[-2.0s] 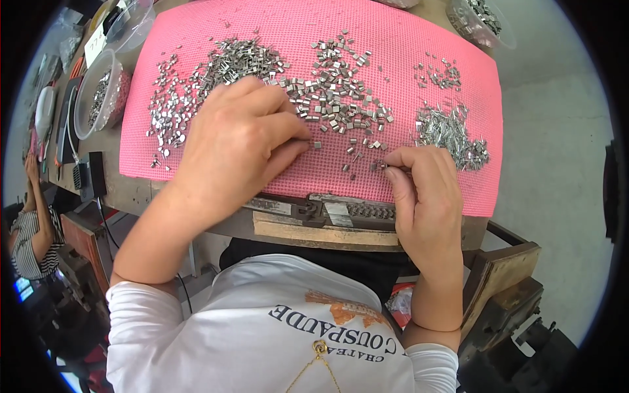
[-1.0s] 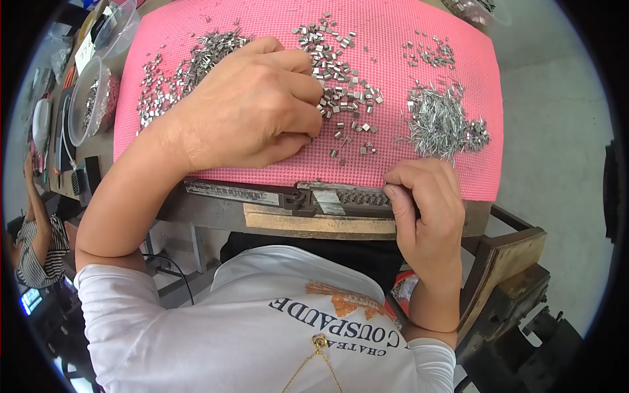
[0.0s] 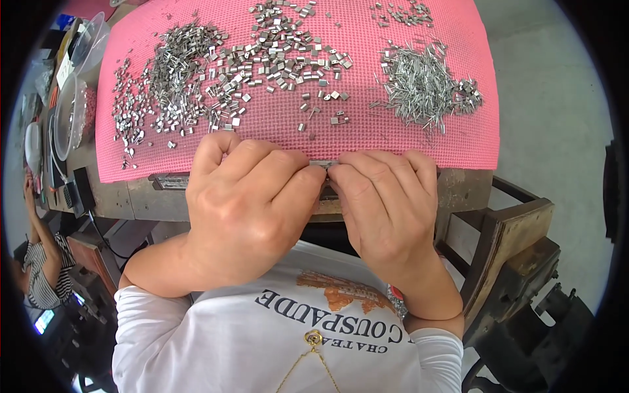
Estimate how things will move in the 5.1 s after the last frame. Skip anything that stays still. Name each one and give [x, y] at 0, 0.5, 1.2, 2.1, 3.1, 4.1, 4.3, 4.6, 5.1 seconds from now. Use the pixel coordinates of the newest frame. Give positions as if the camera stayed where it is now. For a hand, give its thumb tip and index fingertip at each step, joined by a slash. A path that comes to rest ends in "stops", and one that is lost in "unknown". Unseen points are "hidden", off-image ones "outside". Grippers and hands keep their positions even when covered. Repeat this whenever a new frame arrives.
left hand: [298, 186]/[309, 172] [296, 187]/[306, 170] [299, 188]/[308, 167] [292, 115]/[301, 100] [281, 135]/[293, 119] [289, 162]/[292, 147] [322, 183]/[333, 172] [321, 184]/[334, 170] [295, 144]/[306, 123]
right hand: [342, 189]/[344, 165] [352, 194]/[347, 170] [339, 187]/[338, 170] [356, 163]/[353, 154] [356, 104]/[354, 94] [392, 146]/[396, 131] [377, 187]/[381, 171] [361, 183]/[361, 167] [369, 191]/[368, 170]

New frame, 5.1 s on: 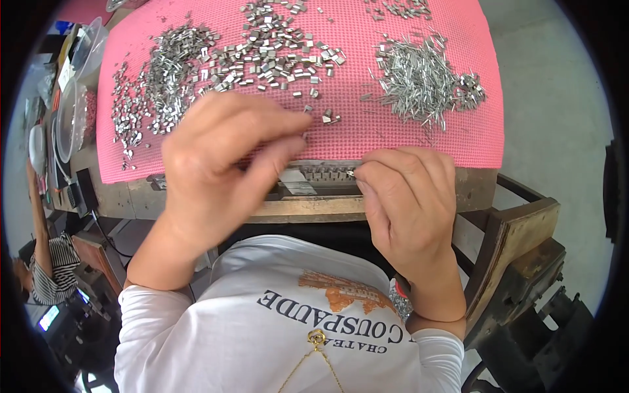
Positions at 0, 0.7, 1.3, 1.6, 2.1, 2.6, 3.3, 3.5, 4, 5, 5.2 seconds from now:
left hand: [289, 143]/[298, 122] [299, 104]/[305, 90] [295, 100]/[302, 85] [302, 97]/[311, 83] [282, 113]/[279, 104] [280, 119]/[279, 104] [268, 117]/[276, 104] [263, 125]/[269, 112] [340, 179]/[358, 171] [333, 185]/[345, 166] [331, 190]/[346, 168]
right hand: [366, 190]/[364, 169] [367, 183]/[364, 165] [345, 120]/[344, 110] [345, 115]/[345, 111] [341, 112]/[344, 103] [345, 104]/[342, 94] [330, 101]/[329, 87] [360, 100]/[360, 90] [387, 183]/[390, 166] [392, 186]/[392, 168] [388, 192]/[392, 166]

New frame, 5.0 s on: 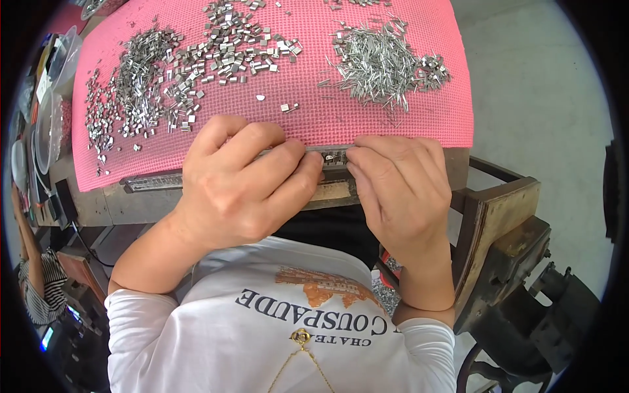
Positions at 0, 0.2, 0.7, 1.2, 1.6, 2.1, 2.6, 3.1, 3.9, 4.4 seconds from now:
long hinged metal assembly jig: [331, 160] [331, 160] [331, 160] [331, 160] [287, 160] [364, 168] [335, 163] [319, 169] [280, 175] [280, 175]
left hand: [300, 175]/[310, 154] [299, 180]/[311, 156] [304, 181]/[326, 156] [234, 189]/[231, 154] [153, 189]/[141, 168] [343, 222]/[403, 235] [310, 185]/[322, 141] [303, 182]/[313, 151] [250, 106]/[252, 95] [250, 102]/[252, 97]

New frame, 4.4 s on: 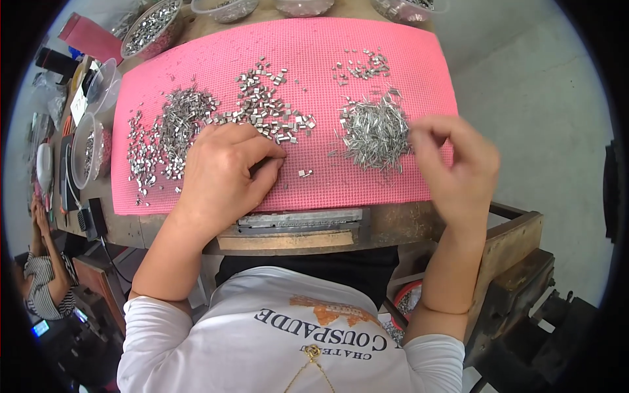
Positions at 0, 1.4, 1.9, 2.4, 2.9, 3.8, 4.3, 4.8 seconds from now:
long hinged metal assembly jig: [300, 221] [300, 221] [300, 221] [300, 221] [300, 221] [300, 221] [300, 221] [345, 219]
left hand: [273, 160]/[274, 156] [307, 223]/[318, 215] [289, 117]/[293, 105] [310, 114]/[300, 103] [276, 176]/[274, 168] [308, 220]/[314, 212] [311, 220]/[322, 215] [313, 229]/[330, 209]
right hand: [416, 135]/[415, 124] [349, 224]/[345, 213] [323, 171]/[314, 167] [352, 183]/[352, 171] [354, 213]/[351, 211] [345, 222]/[343, 214] [361, 219]/[364, 204] [371, 221]/[368, 204]

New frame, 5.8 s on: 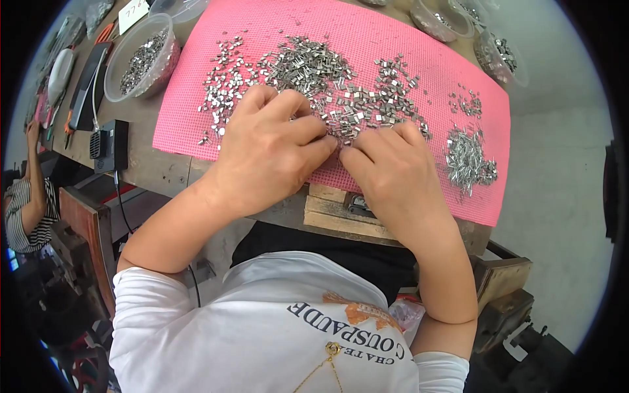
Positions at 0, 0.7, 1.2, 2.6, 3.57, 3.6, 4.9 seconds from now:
left hand: [308, 155]/[329, 142] [298, 171]/[294, 160] [298, 172]/[298, 159] [353, 213]/[375, 203] [296, 155]/[295, 153] [295, 157]/[295, 155] [304, 155]/[309, 151]
right hand: [356, 167]/[351, 160] [350, 170]/[343, 161] [402, 217]/[406, 210] [400, 222]/[404, 205] [341, 135]/[342, 134] [343, 134]/[344, 133] [399, 223]/[408, 216]

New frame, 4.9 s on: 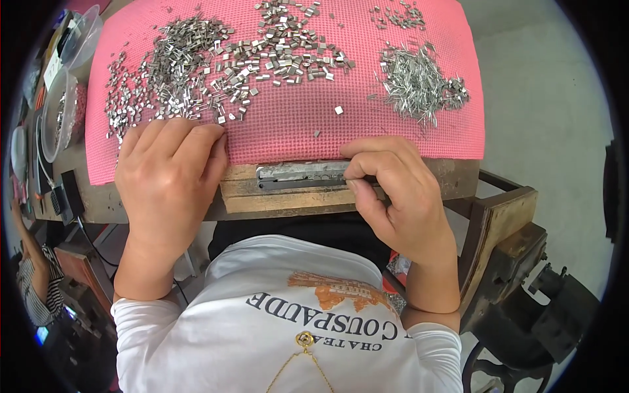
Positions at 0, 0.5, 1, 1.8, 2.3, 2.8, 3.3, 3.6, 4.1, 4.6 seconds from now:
left hand: [215, 139]/[214, 134] [210, 147]/[208, 141] [307, 176]/[315, 168] [211, 132]/[209, 118] [227, 138]/[215, 131] [231, 157]/[225, 152] [289, 180]/[296, 171] [321, 179]/[328, 170] [314, 178]/[329, 169] [213, 100]/[213, 86]
right hand: [353, 183]/[356, 173] [364, 178]/[350, 164] [397, 174]/[393, 148] [330, 158]/[323, 136] [244, 110]/[238, 102] [251, 106]/[249, 103] [375, 172]/[371, 161] [363, 182]/[367, 173] [358, 177]/[360, 169] [380, 185]/[377, 170]

